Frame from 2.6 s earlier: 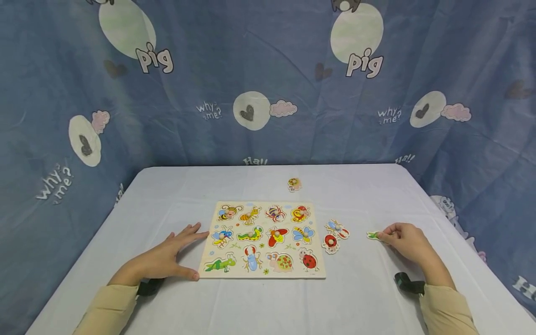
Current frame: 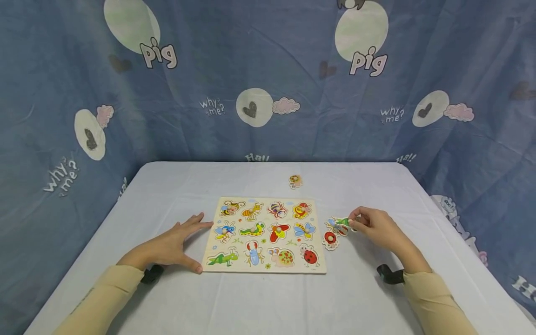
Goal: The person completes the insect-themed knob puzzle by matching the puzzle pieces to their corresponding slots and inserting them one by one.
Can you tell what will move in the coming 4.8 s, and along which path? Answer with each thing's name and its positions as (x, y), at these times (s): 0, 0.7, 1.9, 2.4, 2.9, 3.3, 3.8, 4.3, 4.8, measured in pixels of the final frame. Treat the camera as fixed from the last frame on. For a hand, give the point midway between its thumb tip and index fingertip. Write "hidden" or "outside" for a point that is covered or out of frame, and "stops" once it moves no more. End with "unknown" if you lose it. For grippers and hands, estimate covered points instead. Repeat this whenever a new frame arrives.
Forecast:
green mantis puzzle piece: (345, 222) (319, 224) (270, 229) (251, 236) (232, 246) (224, 253) (219, 257) stops
right hand: (340, 221) (315, 222) (266, 229) (246, 234) (228, 245) (219, 252) (215, 256) stops

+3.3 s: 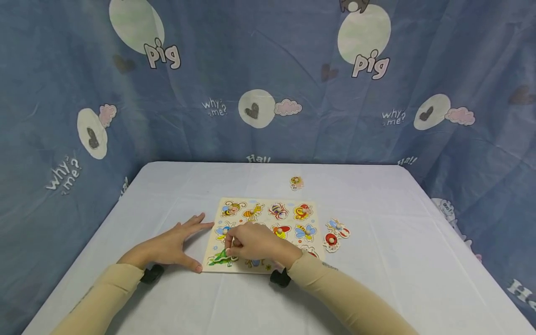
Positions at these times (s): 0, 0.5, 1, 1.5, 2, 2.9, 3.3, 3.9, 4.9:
right hand: (220, 252) (216, 256) (217, 257) (217, 258) (217, 257) (252, 231) (281, 221) (322, 222) (331, 228)

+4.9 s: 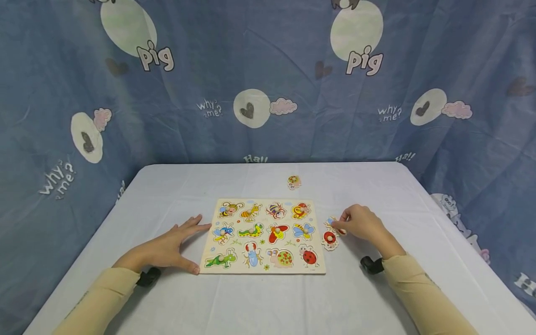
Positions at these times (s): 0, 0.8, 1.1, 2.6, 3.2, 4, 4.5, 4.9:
blue stag beetle puzzle piece: (335, 225) (344, 217) (343, 215) (327, 210) (300, 219) (280, 237) (273, 242) (267, 244)
right hand: (329, 226) (338, 215) (336, 214) (318, 208) (292, 219) (272, 236) (266, 239) (261, 242)

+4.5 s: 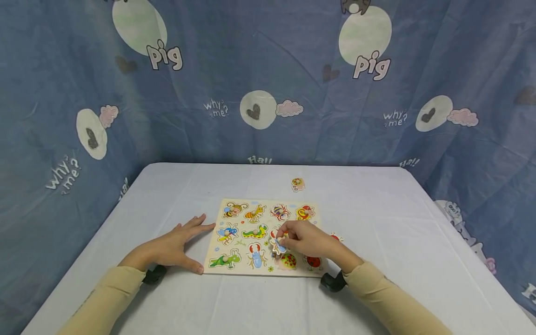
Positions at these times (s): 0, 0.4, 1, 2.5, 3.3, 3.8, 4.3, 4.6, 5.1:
blue stag beetle puzzle piece: (279, 244) (273, 245) (266, 249) (258, 256) stops
right hand: (271, 241) (265, 243) (258, 247) (251, 253) (249, 257) (249, 257) (250, 255) (256, 250) (279, 223)

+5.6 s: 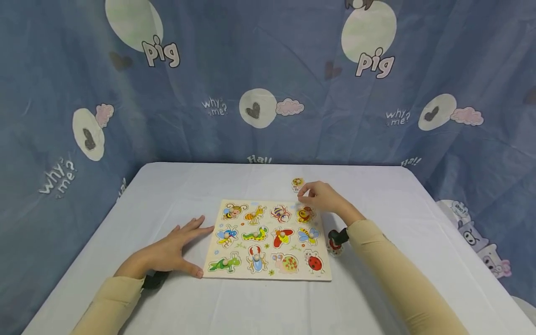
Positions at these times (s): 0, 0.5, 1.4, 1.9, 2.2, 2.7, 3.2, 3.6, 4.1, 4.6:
snail puzzle piece: (298, 184) (299, 183) (300, 183) (303, 184) (303, 184) (312, 186) (311, 188) (311, 188) (316, 188) (319, 192)
right hand: (291, 199) (291, 186) (290, 184) (294, 184) (294, 184) (306, 185) (307, 187) (306, 187) (311, 186) (314, 189)

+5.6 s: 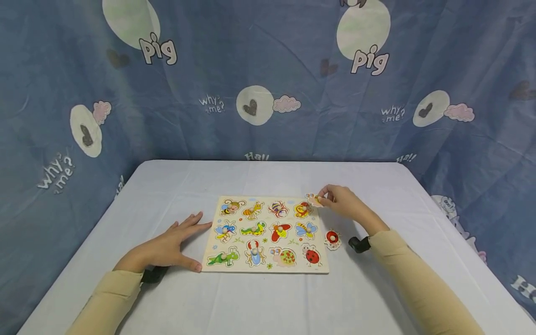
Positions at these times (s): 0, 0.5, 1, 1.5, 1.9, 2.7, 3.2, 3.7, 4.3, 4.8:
snail puzzle piece: (317, 200) (313, 209) (309, 221) (302, 232) (293, 243) (283, 257) stops
right hand: (310, 199) (308, 208) (304, 220) (297, 232) (289, 242) (279, 256) (278, 256) (278, 256) (279, 256) (304, 241)

